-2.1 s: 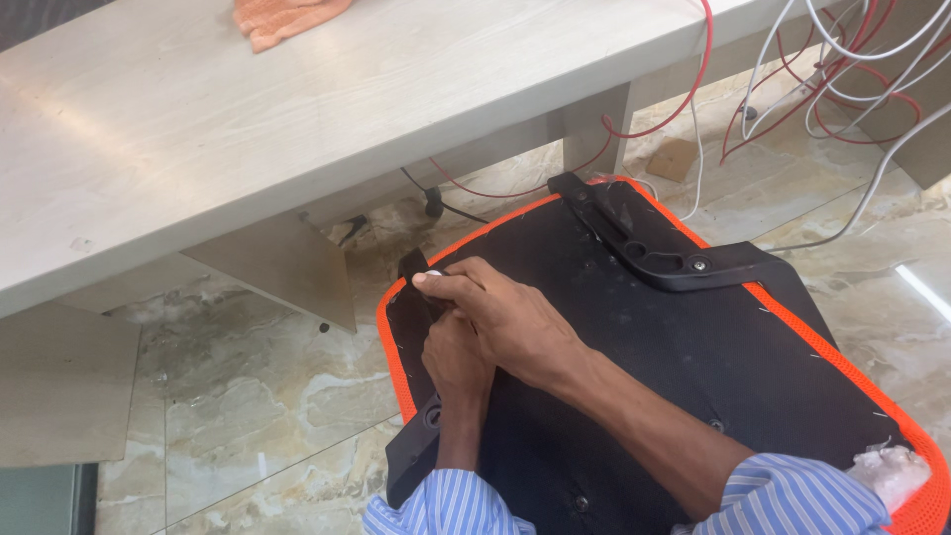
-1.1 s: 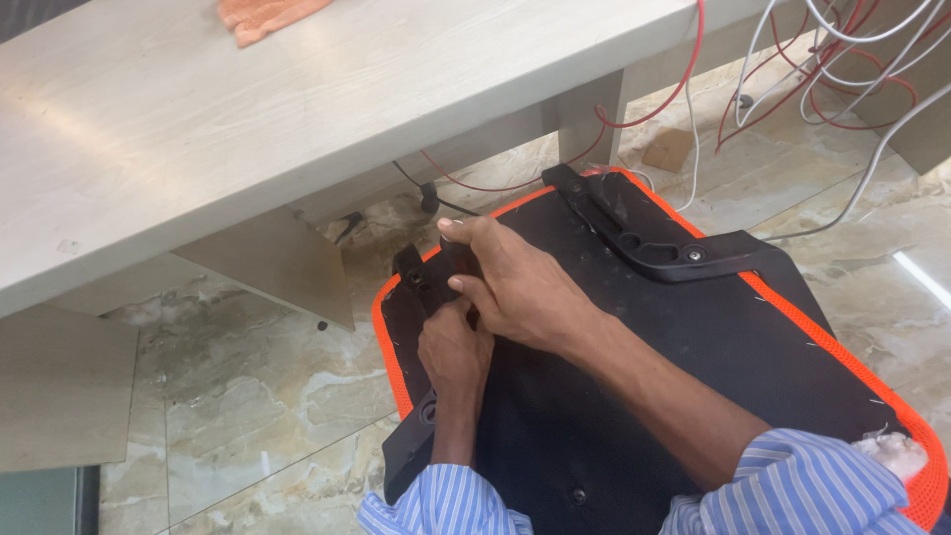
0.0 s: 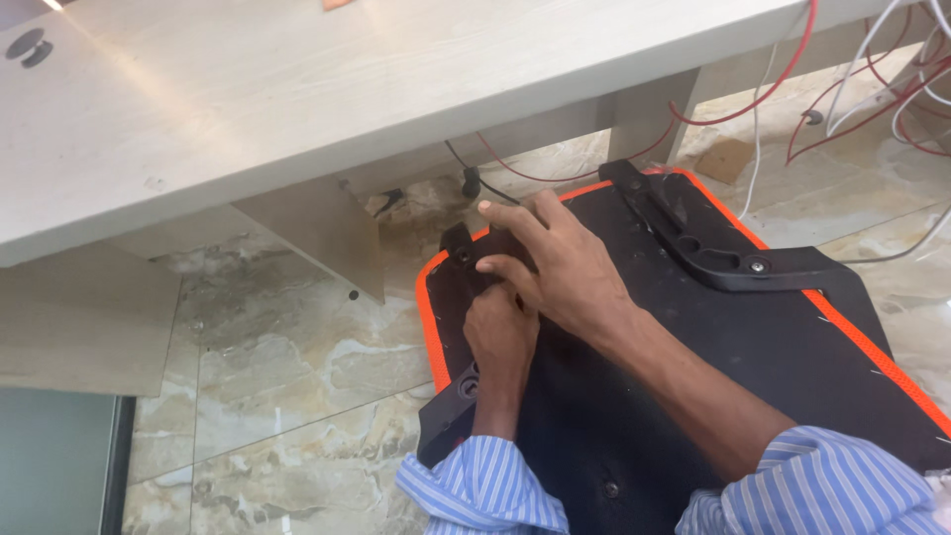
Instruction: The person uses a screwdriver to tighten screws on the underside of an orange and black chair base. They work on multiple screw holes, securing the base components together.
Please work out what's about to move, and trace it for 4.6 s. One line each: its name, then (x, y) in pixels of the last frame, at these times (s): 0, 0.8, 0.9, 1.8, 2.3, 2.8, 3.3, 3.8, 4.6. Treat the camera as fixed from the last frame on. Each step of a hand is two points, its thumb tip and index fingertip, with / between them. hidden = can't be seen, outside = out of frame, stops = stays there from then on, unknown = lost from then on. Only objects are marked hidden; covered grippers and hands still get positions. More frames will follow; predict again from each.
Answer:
screwdriver with dark red and black handle: (502, 250) (513, 248) (514, 248) (528, 244) (532, 243) (544, 234) (538, 233) (536, 240) (529, 242)
left hand: (531, 286)/(521, 299) (533, 296)/(520, 297) (518, 299)/(516, 296) (511, 300)/(520, 289) (512, 294)/(515, 302) (512, 296)/(515, 308) (523, 312)/(522, 316) (532, 320)/(537, 305) (498, 282)/(506, 274)
right hand: (487, 268)/(488, 207) (498, 254)/(505, 211) (494, 261)/(514, 213) (514, 254)/(528, 210) (521, 256)/(537, 208) (539, 243)/(551, 196) (534, 246)/(547, 200) (535, 253)/(543, 200) (520, 256)/(532, 203)

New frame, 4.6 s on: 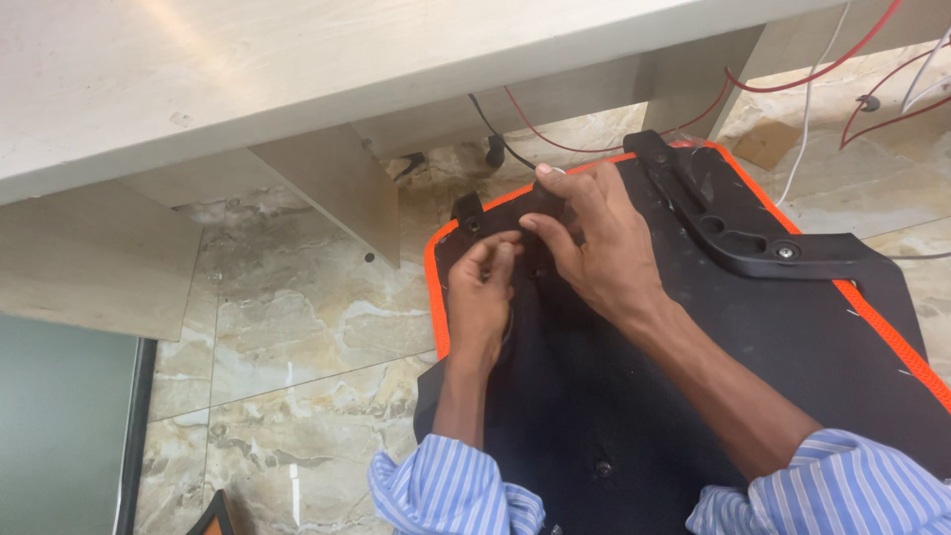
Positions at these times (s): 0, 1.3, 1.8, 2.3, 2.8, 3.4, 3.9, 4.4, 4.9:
screwdriver with dark red and black handle: (541, 208) (529, 208) (524, 210) (525, 211) (518, 224) (521, 222) (547, 214) (529, 215) (533, 220)
left hand: (508, 251)/(518, 244) (546, 266)/(534, 260) (536, 267)/(532, 269) (541, 264)/(530, 269) (547, 265)/(530, 268) (530, 270)/(529, 248) (538, 273)/(520, 265) (535, 266)/(532, 266) (530, 266)/(526, 272)
right hand: (530, 222)/(546, 166) (525, 211)/(529, 170) (512, 226)/(534, 192) (519, 228)/(535, 177) (514, 239)/(522, 182) (507, 231)/(520, 186) (536, 237)/(537, 167) (528, 241)/(518, 171) (521, 248)/(525, 168)

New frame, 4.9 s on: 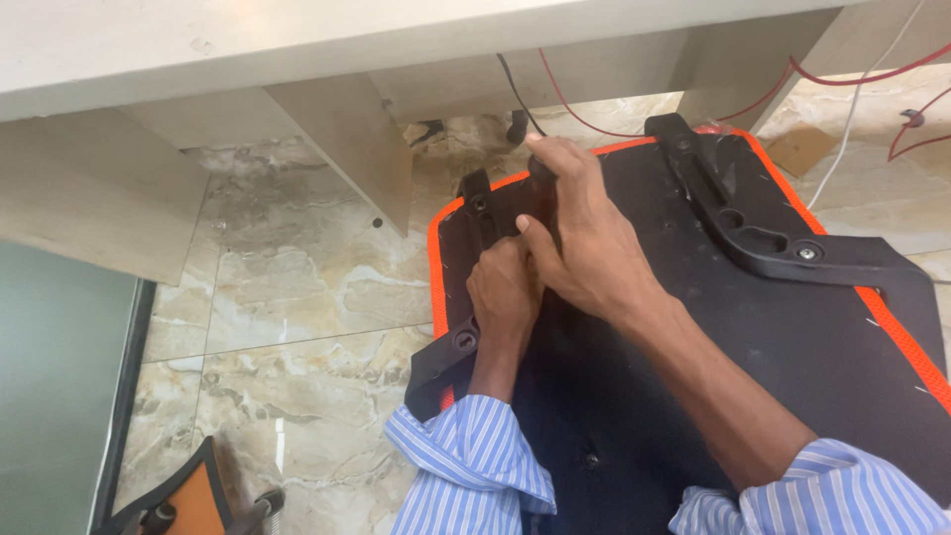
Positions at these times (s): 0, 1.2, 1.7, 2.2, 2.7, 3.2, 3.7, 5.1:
screwdriver with dark red and black handle: (544, 196) (527, 213) (512, 201) (529, 194) (518, 200) (558, 195) (534, 208) (536, 193)
right hand: (528, 225)/(541, 140) (525, 229)/(525, 176) (515, 212)/(522, 170) (518, 213)/(535, 153) (518, 220)/(513, 158) (535, 221)/(561, 150) (509, 234)/(513, 163) (526, 218)/(536, 140)

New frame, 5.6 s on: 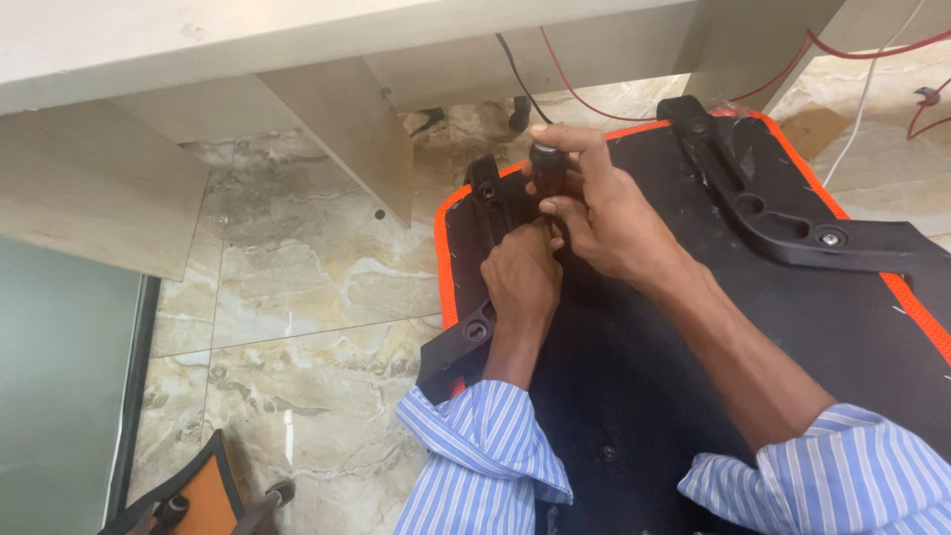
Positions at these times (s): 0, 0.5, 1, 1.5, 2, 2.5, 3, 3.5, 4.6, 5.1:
screwdriver with dark red and black handle: (550, 181) (551, 171) (559, 176) (555, 179) (598, 203) (672, 171) (712, 229) (698, 253) (742, 268) (766, 249)
small dark screws: hidden hidden hidden hidden hidden hidden (593, 221) (615, 249) (624, 288) (660, 265)
left hand: (550, 236)/(550, 241) (548, 237)/(548, 237) (549, 238)/(551, 241) (550, 231)/(550, 237) (564, 230)/(554, 230) (572, 233)/(564, 226) (557, 212)/(566, 170) (584, 226)/(603, 184) (620, 236)/(639, 227) (642, 201)/(693, 202)
right hand: (553, 201)/(546, 133) (540, 191)/(548, 112) (546, 195)/(552, 115) (542, 198)/(559, 123) (577, 215)/(618, 161) (645, 177)/(751, 99) (646, 234)/(644, 208) (636, 282)/(642, 230) (701, 244)/(704, 249) (716, 225)/(700, 229)

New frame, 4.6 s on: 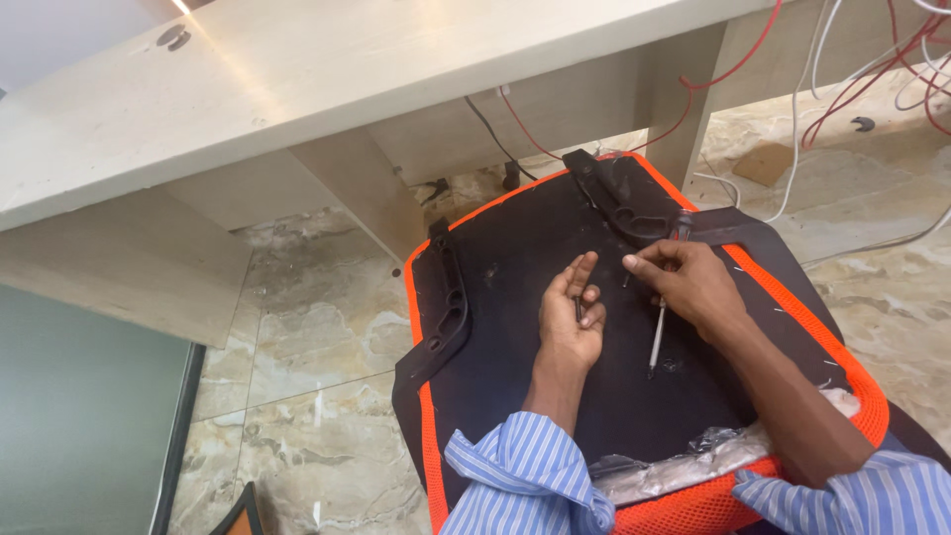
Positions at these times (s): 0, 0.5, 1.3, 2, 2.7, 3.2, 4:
screwdriver with dark red and black handle: (667, 282) (675, 264) (661, 238) (669, 189) (642, 176) (583, 170) (586, 160)
small dark screws: (580, 308) (604, 286) hidden hidden hidden hidden hidden
left hand: (570, 266)/(586, 258) (580, 237)/(624, 235) (584, 232)/(576, 221) (588, 235)/(586, 221) (593, 233)/(587, 222) (590, 234)/(586, 221) (587, 224)/(584, 221)
right hand: (631, 266)/(638, 270) (632, 249)/(626, 254) (658, 224)/(678, 196) (659, 196)/(719, 141) (634, 185)/(679, 119) (577, 187)/(578, 116) (573, 172)/(586, 116)

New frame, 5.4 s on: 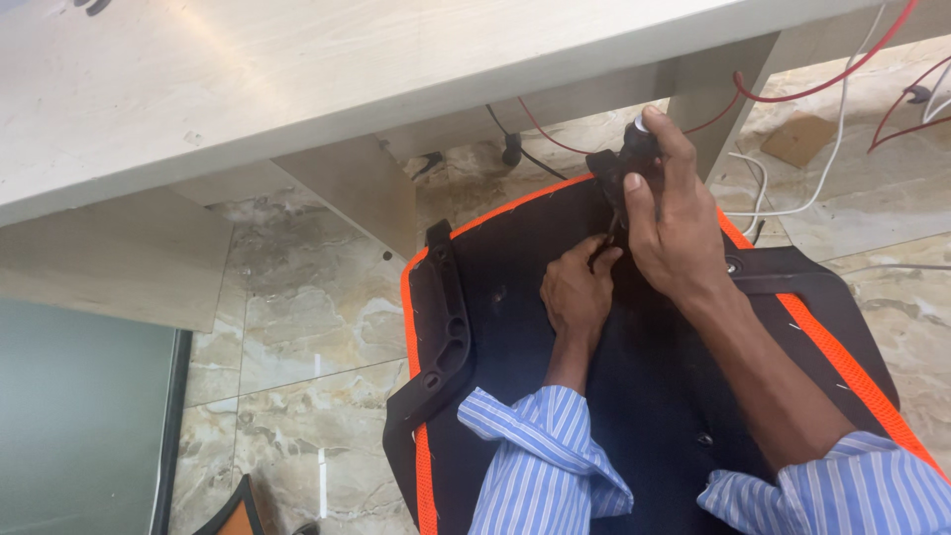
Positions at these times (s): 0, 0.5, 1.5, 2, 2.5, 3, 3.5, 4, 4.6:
right hand: (635, 181)/(656, 118) (624, 173)/(654, 114) (613, 185)/(650, 128) (617, 190)/(657, 128) (630, 180)/(663, 125) (630, 184)/(651, 128) (631, 187)/(660, 130) (632, 186)/(664, 125) (619, 190)/(668, 143)

